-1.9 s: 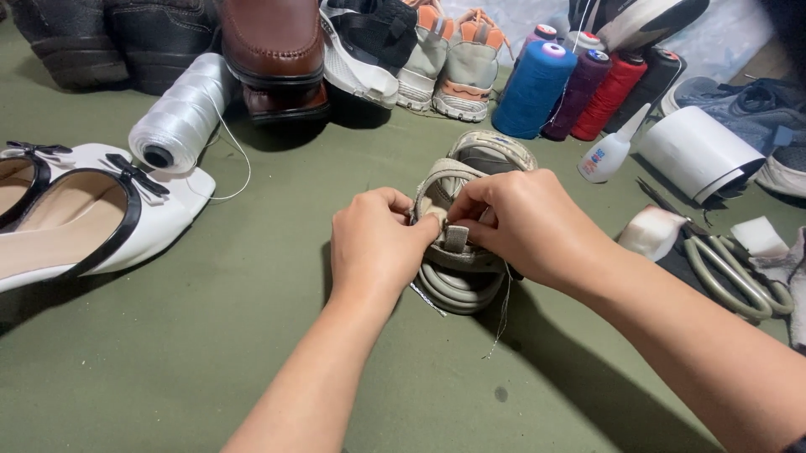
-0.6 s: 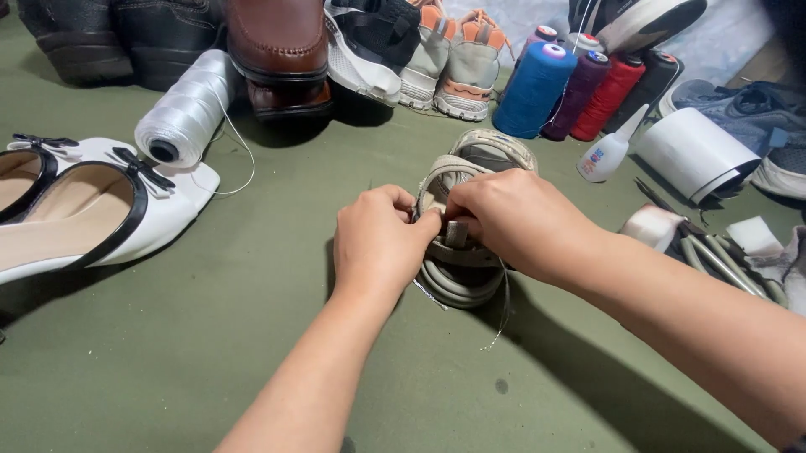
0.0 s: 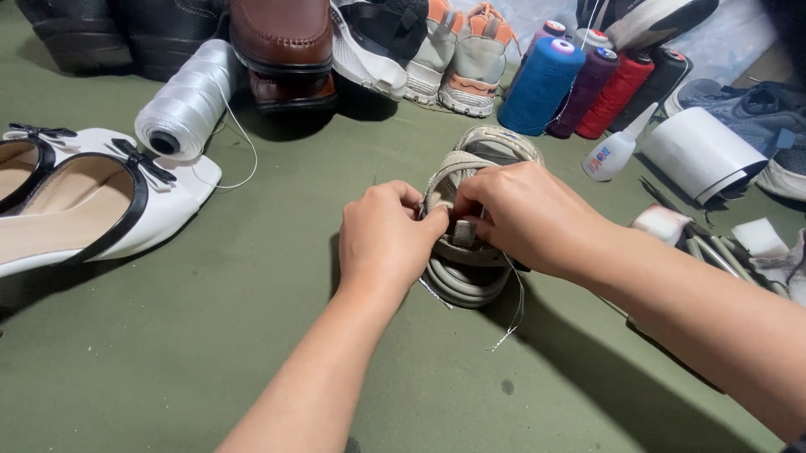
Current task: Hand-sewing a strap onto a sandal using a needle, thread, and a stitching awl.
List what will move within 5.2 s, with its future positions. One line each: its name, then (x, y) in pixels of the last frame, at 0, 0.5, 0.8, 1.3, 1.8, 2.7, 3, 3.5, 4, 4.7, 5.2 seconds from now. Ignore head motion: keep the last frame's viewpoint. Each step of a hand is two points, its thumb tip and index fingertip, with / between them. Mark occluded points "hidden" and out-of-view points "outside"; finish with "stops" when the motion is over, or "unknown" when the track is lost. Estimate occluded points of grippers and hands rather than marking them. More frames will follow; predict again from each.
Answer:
beige strapped sandal: (476, 221) (477, 221) (479, 221) (480, 219) (480, 219) (479, 219) (482, 221) (490, 217) (502, 219) stops
white sewing thread strand: (518, 277) (517, 280) (518, 273) (515, 269) (513, 278) (512, 277) (513, 270) (507, 262) stops
left hand: (441, 213)/(424, 213) (443, 212)/(425, 212) (442, 213)/(424, 212) (432, 209)/(425, 213) (436, 210)/(427, 215) (432, 213)/(428, 214) (433, 211)/(429, 215) (458, 200)/(434, 171) (461, 203)/(465, 204) (456, 207)/(460, 196) (456, 205)/(460, 196)
right hand: (477, 222)/(477, 219) (468, 226)/(462, 219) (471, 222)/(469, 217) (474, 223)/(465, 215) (499, 230)/(468, 222) (487, 235)/(474, 217) (482, 225)/(477, 218) (691, 326)/(694, 313) (639, 338)/(647, 329) (638, 348)/(636, 318) (638, 350)/(636, 317)

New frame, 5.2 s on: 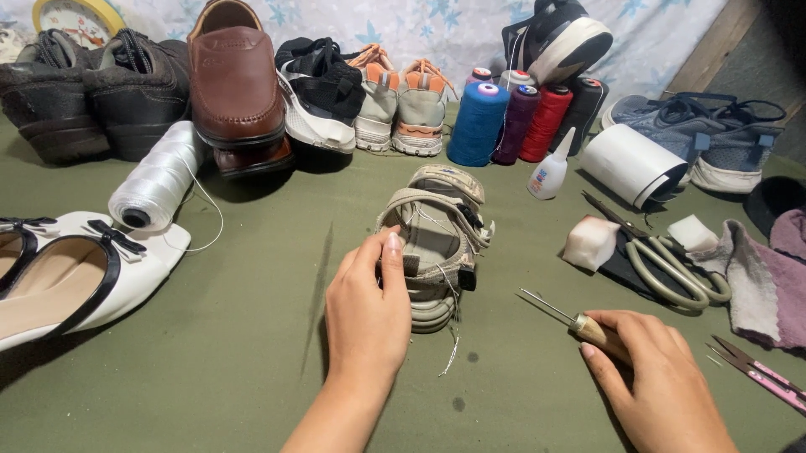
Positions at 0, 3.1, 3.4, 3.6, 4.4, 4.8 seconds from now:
wooden-handled stitching awl: (598, 336) (607, 334) (607, 334) (607, 334) (620, 276) (485, 281)
left hand: (390, 242)/(400, 232) (391, 245)/(404, 235) (392, 246)/(405, 236) (393, 248)/(405, 237) (392, 260)/(401, 230) (398, 271)/(401, 223)

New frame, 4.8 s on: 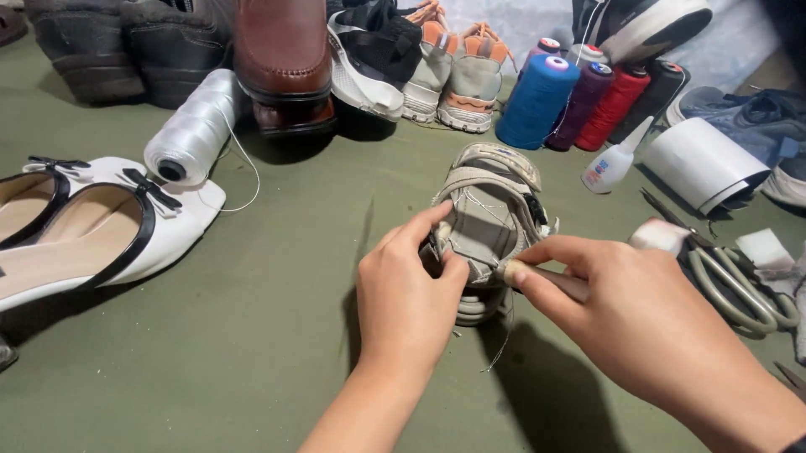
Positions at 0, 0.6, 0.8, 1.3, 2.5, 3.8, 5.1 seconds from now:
wooden-handled stitching awl: (542, 279) (540, 286) (540, 288) (539, 290) (532, 287) (521, 287) (485, 302)
left hand: (444, 257)/(450, 205) (443, 237)/(422, 224) (443, 236)/(423, 225) (444, 240)/(422, 224) (442, 243)/(422, 224) (437, 230)/(419, 222) (435, 237)/(413, 219)
right hand: (514, 274)/(519, 287) (516, 280)/(518, 291) (512, 280)/(518, 289) (513, 283)/(517, 288) (506, 282)/(512, 284) (505, 286)/(497, 282) (477, 319)/(486, 289)

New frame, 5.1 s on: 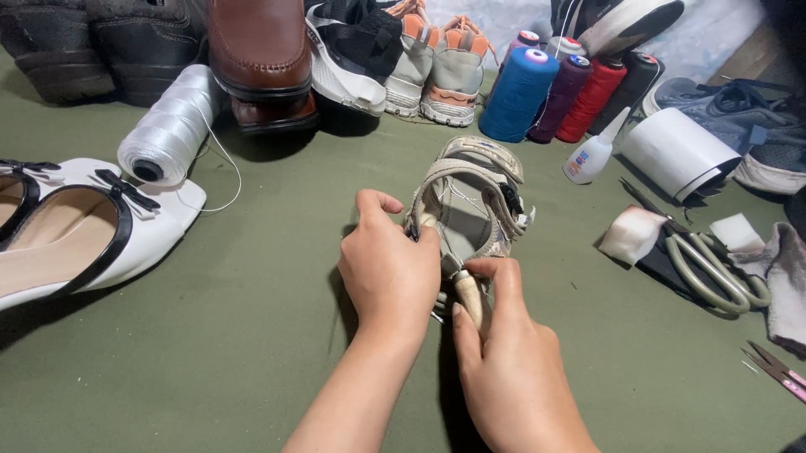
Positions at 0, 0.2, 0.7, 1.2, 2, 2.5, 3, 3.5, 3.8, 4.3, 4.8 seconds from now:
wooden-handled stitching awl: (469, 293) (470, 289) (496, 285) (489, 284) (476, 280) (467, 289) (472, 291) (476, 292) (468, 289) (484, 287) (501, 284)
left hand: (418, 231)/(396, 214) (418, 229)/(393, 212) (418, 232)/(395, 216) (418, 233)/(392, 214) (416, 228)/(392, 213) (416, 228)/(390, 212) (420, 225)/(394, 213) (422, 237)/(399, 213) (425, 234)/(397, 211) (423, 233)/(392, 212) (430, 222)/(404, 197)
right hand: (462, 311)/(470, 280) (450, 321)/(453, 293) (491, 302)/(479, 281) (484, 302)/(476, 280) (470, 299)/(466, 273) (459, 303)/(464, 275) (465, 306)/(476, 276) (467, 304)/(475, 273) (460, 306)/(465, 273) (467, 295)/(477, 268) (483, 295)/(488, 267)

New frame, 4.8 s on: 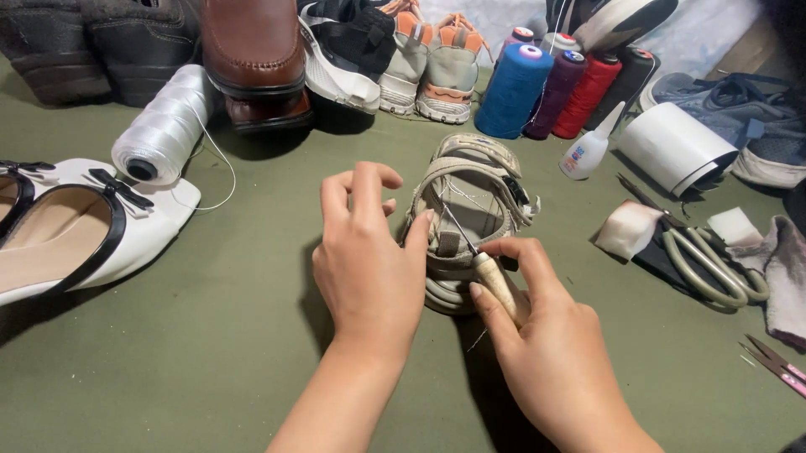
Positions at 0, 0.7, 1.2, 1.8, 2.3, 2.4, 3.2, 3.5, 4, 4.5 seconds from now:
wooden-handled stitching awl: (496, 279) (519, 277) (525, 262) (676, 298) hidden hidden hidden hidden (674, 335) (674, 335)
white sewing thread strand: (458, 195) (460, 195) (462, 196) (478, 254) (481, 254) (478, 248) (452, 226) (463, 234) (469, 234) (483, 256)
left hand: (425, 218)/(397, 192) (436, 220)/(433, 224) (422, 207)/(426, 220) (427, 208)/(430, 218) (426, 206)/(425, 211) (425, 205)/(422, 214) (426, 212)/(425, 218) (430, 207)/(429, 212) (431, 215)/(435, 208) (435, 203)/(432, 204)
right hand: (478, 291)/(483, 263) (502, 314)/(504, 263) (505, 274)/(511, 260) (662, 317)/(667, 276) (472, 213)/(470, 211) (465, 217)/(460, 220) (456, 216)/(455, 225) (461, 205)/(466, 217) (471, 203)/(474, 210) (540, 175)/(524, 179)

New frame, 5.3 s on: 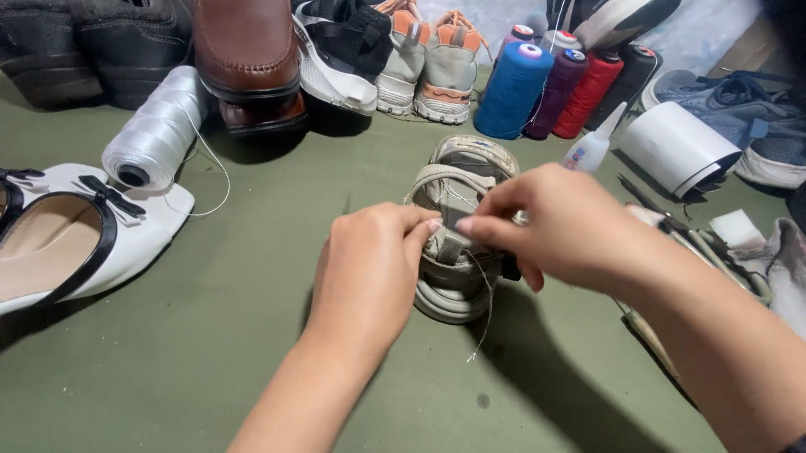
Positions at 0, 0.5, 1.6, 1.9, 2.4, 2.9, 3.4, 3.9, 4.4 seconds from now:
beige strapped sandal: (462, 228) (457, 231) (538, 215) (566, 220) (570, 218) (557, 213) (441, 227) stops
white sewing thread strand: (474, 258) (481, 247) (577, 229) (641, 267) (639, 270) (589, 248) (464, 218) (466, 191) (433, 150)
left hand: (430, 223)/(441, 226) (437, 251)/(426, 266) (578, 299)/(464, 199) (571, 310)/(521, 221) (558, 303)/(531, 232) (547, 288)/(504, 219) (398, 209)/(395, 196) (426, 166)/(421, 184) (421, 167)/(437, 177)
right hand: (462, 228)/(481, 253) (477, 189)/(481, 200) (599, 215)/(590, 243) (605, 242)/(604, 259) (613, 247)/(609, 267) (612, 238)/(614, 261) (490, 170)/(491, 216) (493, 149)/(482, 192) (454, 129)/(467, 189)

